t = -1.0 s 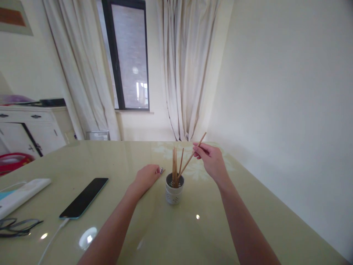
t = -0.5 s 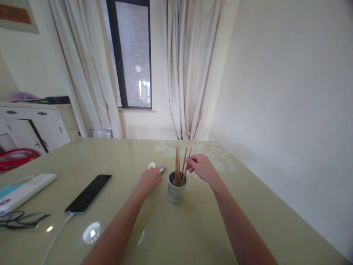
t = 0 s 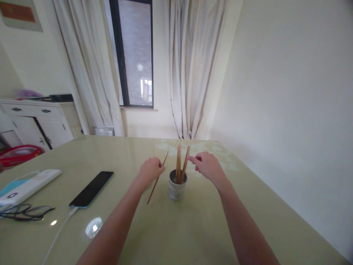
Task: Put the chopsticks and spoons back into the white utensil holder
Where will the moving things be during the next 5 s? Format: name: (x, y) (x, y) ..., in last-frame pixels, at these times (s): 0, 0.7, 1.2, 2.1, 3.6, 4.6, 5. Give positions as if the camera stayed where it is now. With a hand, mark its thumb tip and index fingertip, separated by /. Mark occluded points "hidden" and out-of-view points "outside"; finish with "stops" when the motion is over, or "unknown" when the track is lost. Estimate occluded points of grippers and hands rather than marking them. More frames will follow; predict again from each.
white utensil holder: (177, 185) (177, 185) (177, 185) (177, 185) (177, 185) (183, 179) (181, 182)
metal spoon: (165, 167) (165, 167) (165, 167) (176, 157) (176, 156) (172, 164) (172, 164)
metal spoon: (165, 167) (165, 167) (165, 167) (189, 152) (192, 165) stops
wooden chopstick: (158, 177) (201, 147) (189, 162) hidden hidden hidden hidden
left hand: (161, 166)/(160, 169) (158, 160)/(158, 162) (155, 171)/(155, 171) (184, 158)/(181, 162) (181, 165)/(178, 165) (181, 175)/(183, 171) unknown
right hand: (188, 157)/(194, 168) (203, 139)/(202, 144) (190, 154)/(190, 163) (184, 150)/(182, 154) (189, 155)/(189, 158) (143, 174)/(143, 170) (142, 170)/(142, 168)

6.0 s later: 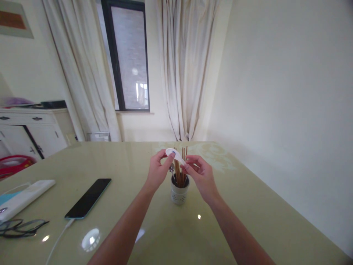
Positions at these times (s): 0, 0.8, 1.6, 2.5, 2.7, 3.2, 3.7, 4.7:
white utensil holder: (179, 191) (180, 190) (184, 188) (215, 174) (215, 172) (215, 172) (215, 172) (191, 178)
white ceramic spoon: (175, 155) (180, 173) (185, 180) (219, 168) (219, 167) (219, 167) (219, 167) (194, 173)
metal spoon: (172, 170) (172, 170) (177, 169) (212, 159) (213, 158) (213, 158) (213, 158) (188, 163)
metal spoon: hidden hidden (193, 168) (224, 158) (225, 158) (225, 158) (225, 158) (201, 162)
bundle of wooden chopsticks: (180, 171) (180, 171) (184, 161) (217, 152) (218, 151) (218, 151) (218, 151) (194, 155)
left hand: (175, 154)/(176, 155) (177, 195)/(184, 177) (182, 196)/(186, 177) (186, 191)/(183, 180) (181, 180)/(175, 186) (175, 174)/(167, 187) (176, 175)/(167, 188) (173, 174)/(173, 183)
right hand: (185, 163)/(186, 158) (183, 166)/(181, 167) (182, 187)/(192, 173) (210, 169)/(222, 162) (218, 168)/(225, 168) (192, 181)/(201, 193) (207, 172)/(214, 185) (185, 181)/(194, 173)

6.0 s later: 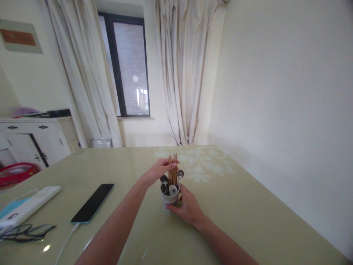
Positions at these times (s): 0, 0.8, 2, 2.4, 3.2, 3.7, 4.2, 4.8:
white utensil holder: (170, 197) (172, 195) (172, 195) (172, 191) (172, 188) stops
white ceramic spoon: (173, 190) (174, 187) (172, 187) (173, 183) stops
metal spoon: (164, 182) (166, 178) (166, 176) (168, 174) (169, 173) (137, 171) (139, 192) (139, 188)
metal spoon: (180, 175) (181, 174) (178, 174) (180, 171) (180, 170) (178, 168) (180, 164) (160, 171)
bundle of wooden chopsticks: (173, 169) (164, 157) (143, 197) (149, 185) (148, 188) stops
left hand: (178, 163)/(179, 164) (163, 137)/(163, 138) (153, 175)/(146, 176) (155, 196)/(151, 182) (173, 166)/(170, 168) (142, 156)/(138, 161) (147, 176)/(142, 178) (164, 158)/(162, 159)
right hand: (167, 207)/(172, 187) (168, 205)/(173, 187) (168, 207)/(172, 187) (169, 202)/(174, 183) (180, 170)/(179, 165) (179, 159)/(178, 161) (185, 149)/(184, 149) (167, 161)/(168, 156)

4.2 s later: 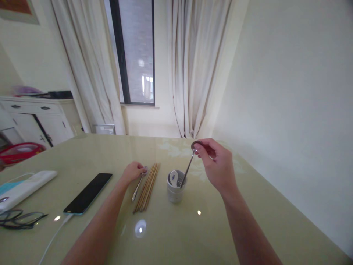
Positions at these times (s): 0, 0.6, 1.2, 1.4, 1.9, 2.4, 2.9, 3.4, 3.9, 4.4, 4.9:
white ceramic spoon: (174, 178) (174, 178) (173, 177) (174, 179) (183, 161) (173, 159) (138, 168) (138, 173) (144, 172) (150, 172) (156, 171)
metal spoon: (138, 185) (138, 184) (138, 184) (138, 184) (138, 184) (138, 184) (138, 184) (138, 184) (147, 173) (160, 175) (161, 173)
metal spoon: (189, 163) (164, 168) (133, 183) (132, 185) (135, 184) (135, 184) (135, 184) (135, 184) (145, 174) (159, 175) (160, 174)
bundle of wooden chopsticks: (147, 188) (147, 188) (147, 188) (147, 188) (147, 188) (147, 188) (147, 188) (147, 188) (147, 187) (155, 188) (155, 192)
left hand: (148, 168)/(143, 171) (170, 154)/(167, 154) (149, 169)/(143, 170) (149, 172)/(142, 172) (152, 158)/(150, 160) (175, 155)/(173, 158) (135, 168)/(134, 168) (136, 172)/(136, 173) (153, 181)/(145, 165) (165, 184)/(161, 174) (160, 176)/(159, 171)
right hand: (196, 145)/(195, 145) (173, 157)/(174, 151) (178, 174)/(175, 173) (177, 173)/(175, 173) (190, 152)/(189, 153) (180, 153)/(182, 153) (170, 194)/(174, 174) (170, 189)/(177, 171) (177, 190)/(180, 173) (176, 192)/(181, 174) (174, 189)/(181, 169)

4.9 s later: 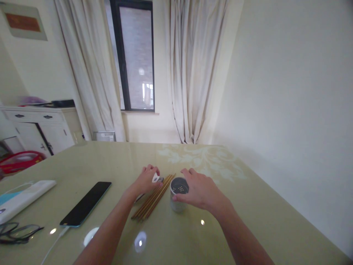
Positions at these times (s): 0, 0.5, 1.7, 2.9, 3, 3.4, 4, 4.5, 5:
wooden chopstick: hidden hidden hidden (190, 160) (192, 161) (186, 172) stops
wooden chopstick: hidden hidden hidden hidden hidden hidden (158, 194) (180, 168) (188, 171)
left hand: (160, 183)/(159, 178) (169, 186)/(165, 190) (165, 185)/(163, 186) (170, 164)/(171, 170) (167, 172)/(167, 176) (164, 184)/(163, 185) (164, 176)/(163, 181) (175, 162)/(174, 169) (164, 183)/(163, 185)
right hand: (174, 197)/(181, 176) (182, 174)/(184, 166) (182, 164)/(181, 169) (193, 150)/(192, 152) (194, 150)/(194, 153) (187, 164)/(187, 170) (188, 158)/(189, 166) (189, 150)/(189, 156) (188, 162)/(188, 170)

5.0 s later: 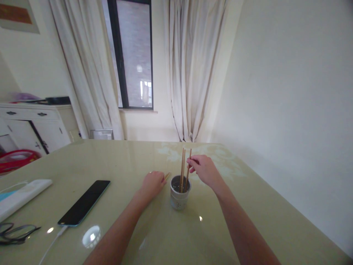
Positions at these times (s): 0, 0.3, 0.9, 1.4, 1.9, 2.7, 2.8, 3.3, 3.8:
wooden chopstick: hidden hidden (161, 176) (191, 161) (188, 169) (188, 168) (188, 168) (188, 168) hidden
wooden chopstick: hidden hidden hidden hidden hidden (162, 170) (165, 169) (196, 157) (190, 168)
left hand: (164, 181)/(162, 183) (163, 182)/(162, 185) (169, 161)/(167, 165) (172, 165)/(173, 171) (161, 183)/(161, 183) (169, 159)/(167, 161) (173, 157)/(171, 158) (169, 168)/(168, 173) (163, 180)/(162, 180)
right hand: (188, 160)/(188, 168) (187, 160)/(186, 169) (187, 155)/(187, 161) (199, 144)/(198, 150) (190, 159)/(190, 165) (189, 159)/(190, 168) (189, 154)/(189, 162) (204, 142)/(203, 146) (194, 155)/(193, 164)

